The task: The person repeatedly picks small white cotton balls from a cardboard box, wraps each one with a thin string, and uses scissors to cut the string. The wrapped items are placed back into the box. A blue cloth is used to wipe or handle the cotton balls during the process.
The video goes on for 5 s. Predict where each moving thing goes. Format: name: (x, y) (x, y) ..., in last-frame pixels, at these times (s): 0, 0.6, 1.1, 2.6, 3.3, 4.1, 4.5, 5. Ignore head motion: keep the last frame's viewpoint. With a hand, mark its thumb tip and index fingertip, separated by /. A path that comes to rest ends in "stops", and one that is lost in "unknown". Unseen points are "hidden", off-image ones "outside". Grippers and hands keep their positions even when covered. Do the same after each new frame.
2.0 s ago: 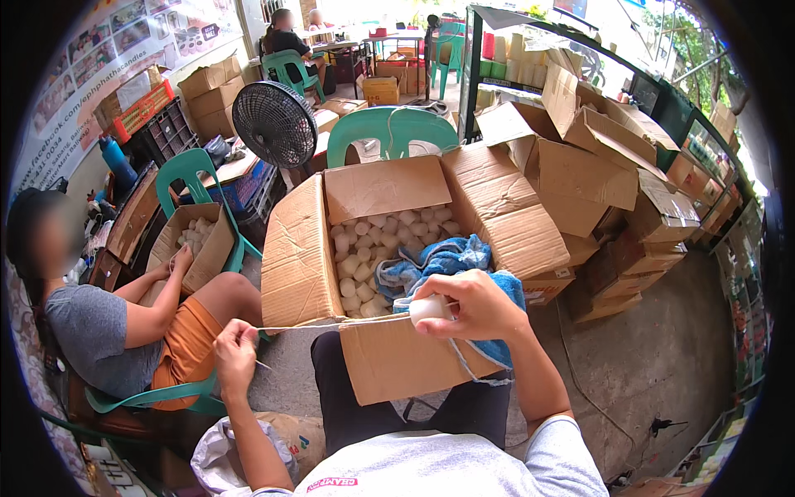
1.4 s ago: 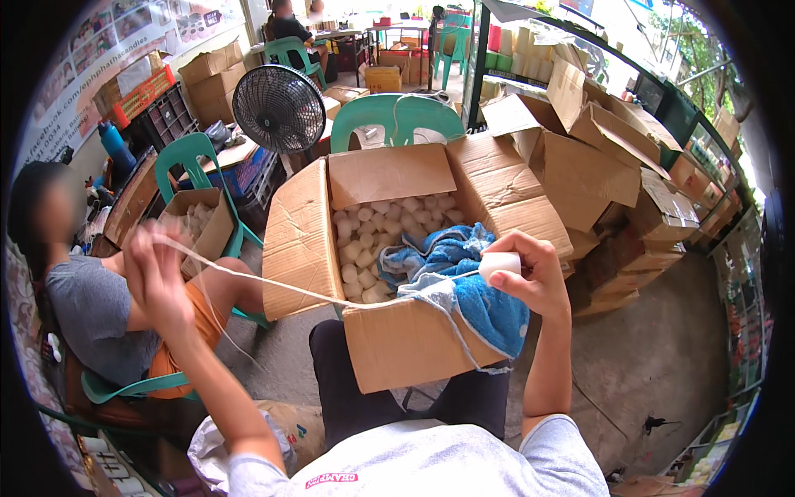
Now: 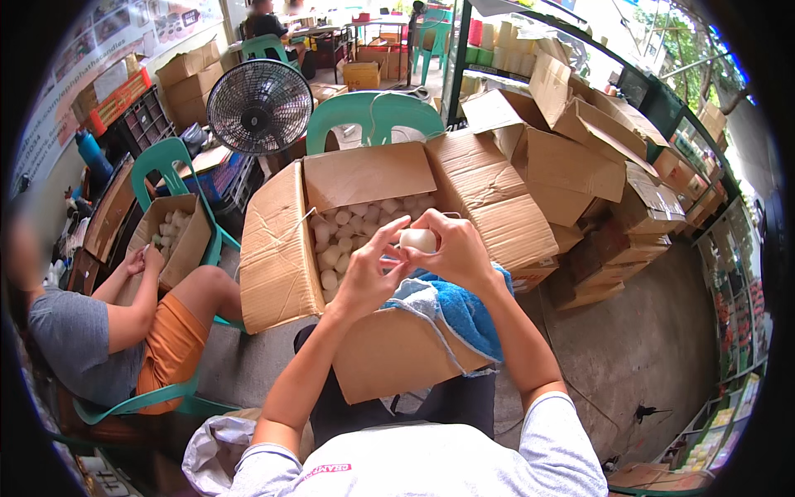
small white candle: (419, 241) (403, 245) (408, 248) (377, 231) (378, 231) (384, 232) (388, 233) (380, 233)
long thin white string: (445, 215) (447, 215) (448, 215) (407, 247) hidden hidden hidden (427, 220)
blue-handled scissors: hidden hidden hidden hidden hidden hidden (420, 219) (483, 197)
left hand: (409, 261)/(404, 220) (411, 259)/(405, 228) (411, 261)/(407, 229) (383, 242)/(377, 223) (383, 240)/(377, 225) (389, 242)/(381, 225) stops
right hand: (406, 253)/(420, 233) (415, 238)/(412, 240) (420, 237)/(416, 240) (434, 256)/(432, 233) (443, 239)/(439, 231) (419, 259)/(433, 235) (443, 231)/(433, 212) (488, 172)/(480, 166)

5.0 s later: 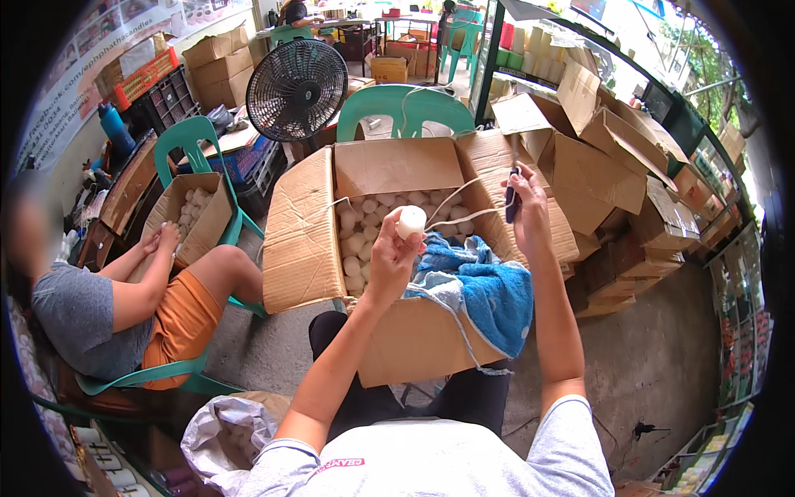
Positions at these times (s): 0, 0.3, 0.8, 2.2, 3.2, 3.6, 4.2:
small white candle: (411, 222) (413, 225) (411, 224) (429, 236) (427, 237) (428, 244) (378, 211)
long thin white string: (457, 214) (463, 190) (501, 256) (456, 271) (464, 270) (496, 210) (470, 267)
blue-handled scissors: (512, 196) (507, 204) (566, 176) (508, 211) (509, 223) (471, 241) (445, 291)
left hand: (420, 232)/(411, 211) (423, 237)/(412, 214) (422, 234)/(409, 214) (440, 247)/(429, 218) (438, 248)/(426, 222) (442, 253)/(434, 226) (366, 215)/(392, 196)
right hand: (519, 172)/(511, 166) (500, 189)/(503, 163) (585, 190)/(577, 156) (473, 234)/(484, 200) (478, 239)/(496, 197) (450, 256)/(461, 221) (442, 288)/(419, 289)

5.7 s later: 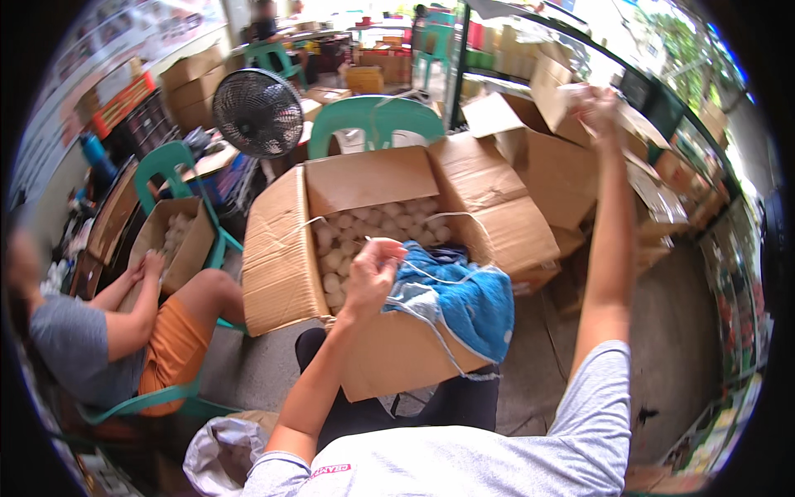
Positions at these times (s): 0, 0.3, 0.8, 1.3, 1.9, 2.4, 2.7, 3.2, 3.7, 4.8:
small white candle: hidden hidden hidden hidden (392, 211) (420, 206) (391, 221) (378, 204) hidden (384, 223)
long thin white string: (466, 276) (444, 274) (389, 261) (399, 260) (370, 182) (430, 179) (417, 166) (408, 166) (416, 169) (409, 176)
blue towel: (457, 298) (457, 298) (457, 298) (457, 298) (457, 298) (457, 298) (447, 293) (396, 252) (403, 252) (399, 261)
left hand: (396, 257)/(398, 247) (374, 254)/(376, 249) (349, 254)/(342, 252) (364, 255)/(363, 248) (370, 208)/(390, 212) (414, 189)/(419, 193) (379, 193)/(388, 218) (372, 200)/(392, 200) (382, 203)/(390, 210) (393, 211)/(393, 229)
right hand: (575, 92)/(575, 85) (490, 94)/(476, 77) (408, 223)/(407, 218) (383, 235)/(397, 222) (400, 236)/(407, 204) (506, 288)/(512, 271) (522, 303)/(520, 317) (382, 219)/(397, 203) (398, 212)/(397, 214) (399, 242)/(398, 221)

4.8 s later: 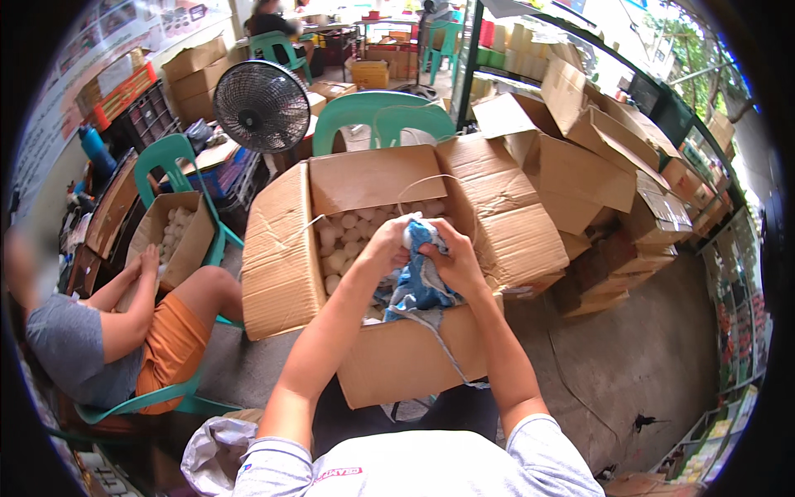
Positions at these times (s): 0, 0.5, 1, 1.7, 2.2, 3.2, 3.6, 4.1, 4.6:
small white candle: (407, 225) (411, 219) (415, 213) (438, 225) (455, 234) (448, 234) (421, 208) (415, 199) (419, 205)
long thin white string: (437, 176) (447, 178) (437, 179) (427, 182) (422, 185) (437, 186) (456, 196) (457, 213) (438, 217)
blue towel: (422, 271) (424, 272) (443, 266) (441, 280) (439, 282) (426, 283) stops
left hand: (417, 212)/(416, 231) (417, 218)/(429, 226) (392, 193)/(410, 199) (449, 253)/(460, 221) (449, 246)/(450, 219) (441, 223)/(434, 228) (407, 196)/(423, 201) (399, 190)/(425, 194) (402, 194)/(412, 193)
right hand: (422, 246)/(422, 224) (409, 240)/(423, 226) (478, 214)/(463, 218) (469, 219)/(455, 223) (472, 220)/(453, 204) (452, 227)/(447, 220) (461, 244)/(469, 220) (455, 218)/(457, 220) (444, 223)/(445, 217)

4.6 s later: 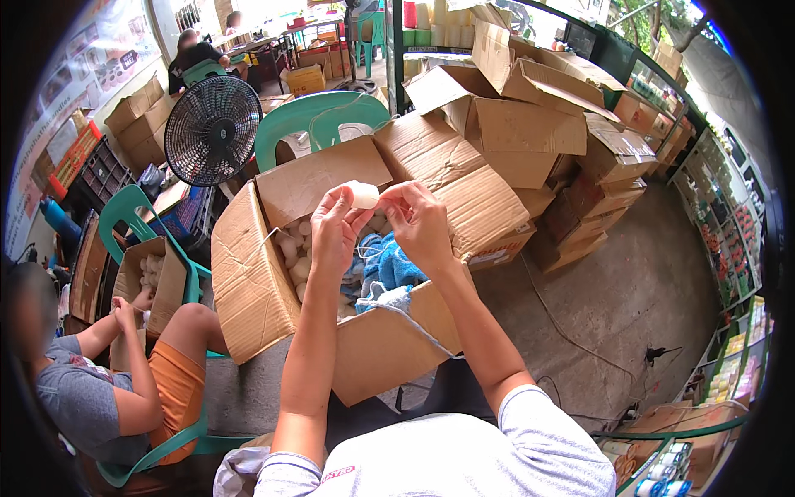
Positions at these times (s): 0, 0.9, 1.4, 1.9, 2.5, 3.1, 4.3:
long thin white string: (381, 203) (385, 207) (386, 203) (388, 203) (391, 215) (389, 220) (363, 248)
left hand: (342, 188)/(353, 185) (346, 187)/(351, 183) (353, 190)/(347, 183) (364, 196)/(351, 183) (372, 198)/(360, 187) (347, 193)/(356, 196) (154, 232)/(159, 222)
right hand: (389, 206)/(387, 200) (390, 209)/(393, 201) (393, 210)/(396, 210) (396, 205)/(398, 209) (389, 210)/(392, 212) (371, 228)/(391, 199) (383, 168)/(388, 162)

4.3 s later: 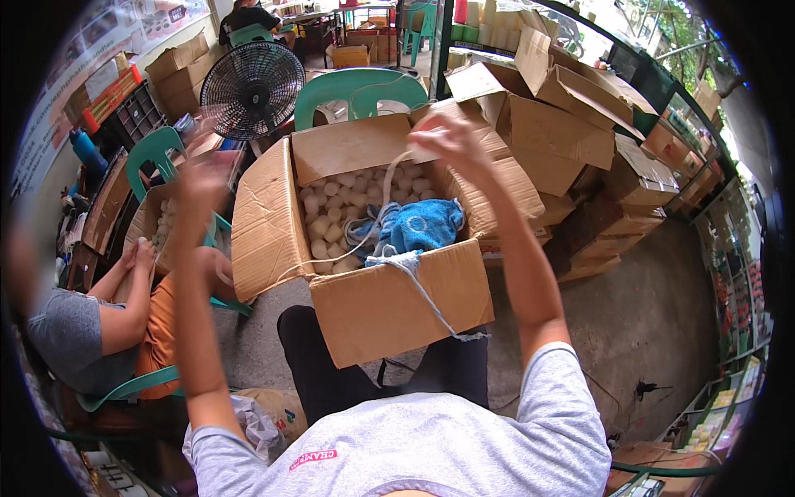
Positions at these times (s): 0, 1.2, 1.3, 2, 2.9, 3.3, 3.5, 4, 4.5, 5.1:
small white candle: hidden (382, 159) (379, 159) (394, 196) (390, 174) (394, 172) (392, 173) (399, 193) (402, 186) (405, 178)
long thin white string: (383, 205) (423, 178) (421, 177) (415, 177) (421, 175) (415, 168) (419, 166) (416, 169) (418, 184) (436, 152)
left hand: (189, 158)/(195, 152) (392, 146)/(392, 148) (389, 146)/(390, 148) (417, 166)/(419, 182) (421, 174)/(419, 171) (415, 168)/(412, 167) (418, 165)/(413, 161) (412, 165)/(412, 168) (412, 180)/(408, 190) (396, 145)/(401, 168)
right hand: (414, 135)/(418, 133) (463, 203)/(459, 203) (462, 201)/(459, 202) (426, 178)/(430, 177) (428, 169)/(419, 180) (420, 166)/(417, 168) (422, 164)/(419, 166) (424, 173)/(422, 172) (426, 181)/(427, 179) (399, 182)/(411, 173)

